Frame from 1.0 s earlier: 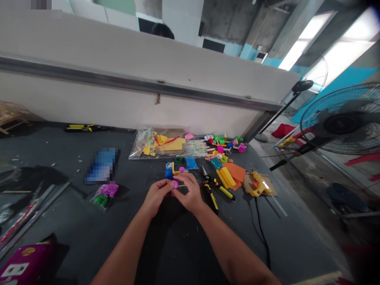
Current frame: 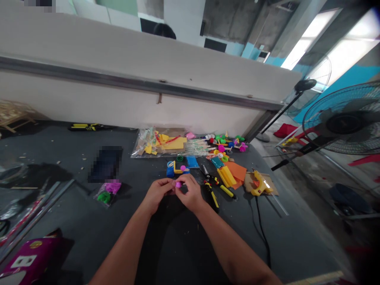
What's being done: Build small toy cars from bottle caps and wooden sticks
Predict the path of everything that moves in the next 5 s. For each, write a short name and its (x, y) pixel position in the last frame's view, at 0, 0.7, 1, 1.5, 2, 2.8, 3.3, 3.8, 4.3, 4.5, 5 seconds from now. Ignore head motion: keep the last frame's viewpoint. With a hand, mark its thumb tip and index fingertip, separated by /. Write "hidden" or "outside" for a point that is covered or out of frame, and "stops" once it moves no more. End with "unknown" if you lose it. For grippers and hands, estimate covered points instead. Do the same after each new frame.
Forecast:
small piece of pink clay: (178, 184) (177, 184) (176, 184) (179, 189) (170, 194) (173, 189) (173, 191) (171, 191) stops
small plastic bag of pink and green clay: (109, 192) (109, 192) (109, 192) (109, 192) (108, 189) (153, 175) (153, 175) (154, 171) stops
left hand: (176, 183)/(177, 185) (175, 181)/(175, 184) (175, 182)/(175, 181) (161, 172)/(162, 169) (114, 188)/(103, 191) (136, 178)/(137, 169) (146, 179)/(148, 178) (152, 173)/(152, 172) (158, 170)/(159, 166) (157, 168)/(157, 164) (154, 173)/(153, 170)
right hand: (178, 187)/(176, 183) (175, 188)/(176, 179) (176, 186)/(173, 183) (177, 188)/(176, 190) (171, 195)/(166, 188) (173, 190)/(170, 184) (172, 192)/(170, 186) (171, 193)/(168, 187) (170, 194)/(166, 188) stops

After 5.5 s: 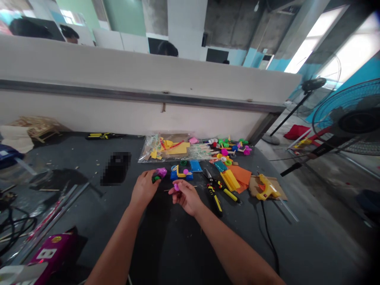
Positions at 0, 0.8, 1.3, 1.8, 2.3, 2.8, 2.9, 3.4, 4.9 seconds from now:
left hand: (157, 178)/(157, 171) (172, 187)/(174, 183) (172, 185)/(176, 189) (172, 186)/(175, 193) (172, 186)/(175, 191) (173, 187)/(175, 190) (173, 187)/(175, 190) (173, 188)/(173, 190) (154, 175)/(156, 176)
right hand: (179, 183)/(175, 184) (180, 181)/(176, 188) (176, 188)/(174, 186) (174, 191)/(173, 187) (174, 191)/(171, 182) (177, 189)/(172, 183) (176, 190)/(172, 182) (176, 191)/(173, 190) (161, 179)/(162, 180)

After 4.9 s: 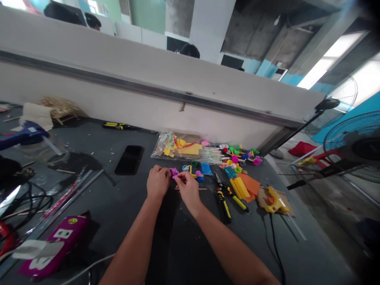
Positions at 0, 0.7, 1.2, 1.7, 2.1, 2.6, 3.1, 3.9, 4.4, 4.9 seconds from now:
small piece of pink clay: hidden hidden (163, 166) (186, 175) (197, 171) (200, 170) hidden hidden (193, 200) (196, 199)
small plastic bag of pink and green clay: (173, 173) (167, 170) (161, 169) (163, 170) stops
left hand: (168, 171)/(168, 172) (163, 173)/(164, 175) (157, 170)/(157, 167) (169, 165)/(171, 160) (197, 167)/(199, 160) (200, 166)/(203, 161) (194, 174)/(193, 163) unknown
right hand: (177, 176)/(176, 177) (169, 169)/(168, 163) (163, 167)/(163, 160) (188, 179)/(184, 171) (199, 173)/(197, 164) (200, 173)/(200, 168) (165, 210)/(179, 168) (171, 218)/(185, 179) (186, 202)/(196, 177) (196, 202)/(196, 197)

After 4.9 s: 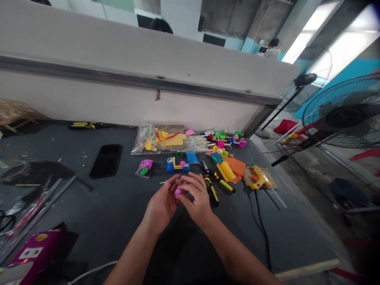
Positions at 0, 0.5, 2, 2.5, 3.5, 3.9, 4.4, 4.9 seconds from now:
small piece of pink clay: (178, 192) (183, 188) (176, 169) (184, 153) (186, 158) stops
left hand: (169, 182)/(179, 177) (183, 187)/(185, 189) (177, 167)/(178, 170) (183, 150)/(186, 153) (186, 155)/(186, 161) (186, 156)/(185, 161) stops
right hand: (178, 195)/(178, 189) (185, 191)/(181, 184) (173, 175)/(171, 166) (182, 158)/(180, 148) (182, 161)/(182, 153) stops

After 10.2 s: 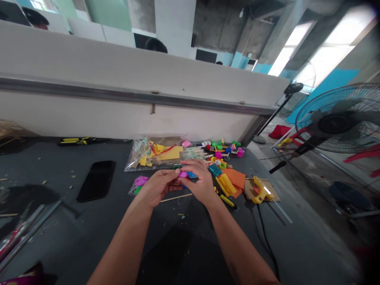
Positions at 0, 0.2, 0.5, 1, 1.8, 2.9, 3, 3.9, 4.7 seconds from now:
left hand: (181, 171)/(184, 175) (181, 171)/(183, 174) (183, 173)/(185, 175) (183, 173)/(184, 174) (179, 168)/(181, 170) stops
right hand: (179, 178)/(179, 171) (179, 178)/(179, 170) (179, 177)/(178, 169) (179, 178)/(177, 169) (179, 176)/(181, 160) (181, 173)/(180, 166) (181, 173)/(181, 166) (185, 169)/(184, 169) (185, 169)/(183, 170)

